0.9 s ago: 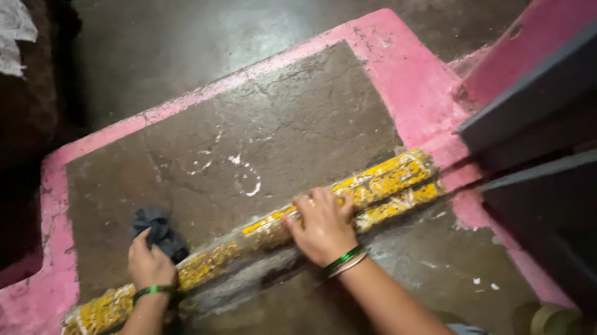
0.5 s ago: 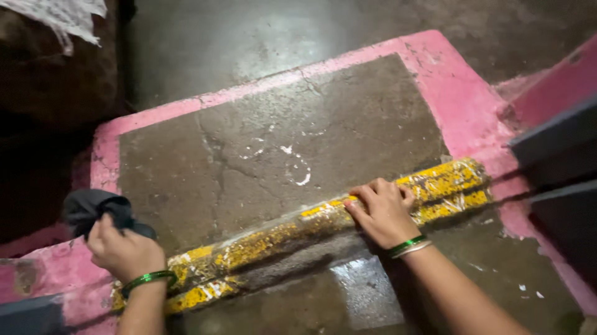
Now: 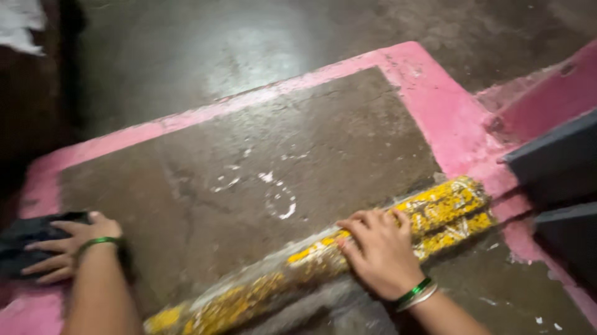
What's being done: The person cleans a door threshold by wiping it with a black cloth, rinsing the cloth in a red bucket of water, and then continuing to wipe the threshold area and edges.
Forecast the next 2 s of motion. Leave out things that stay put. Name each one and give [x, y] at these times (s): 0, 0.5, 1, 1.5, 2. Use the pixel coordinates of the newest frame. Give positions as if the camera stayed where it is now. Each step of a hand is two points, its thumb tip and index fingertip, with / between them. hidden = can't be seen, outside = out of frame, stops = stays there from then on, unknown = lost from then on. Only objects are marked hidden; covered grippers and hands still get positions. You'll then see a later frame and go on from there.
black cloth: [39, 244] [238, 92] [441, 113] [252, 109] [66, 249]
left hand: [95, 211]/[50, 222] [273, 102]/[252, 86] [440, 151]/[446, 129] [261, 143]/[252, 122] [103, 252]/[79, 255]
right hand: [341, 242]/[341, 224] [343, 231]/[342, 206] [447, 197]/[448, 183] [364, 218]/[385, 184] [354, 227]/[378, 185]

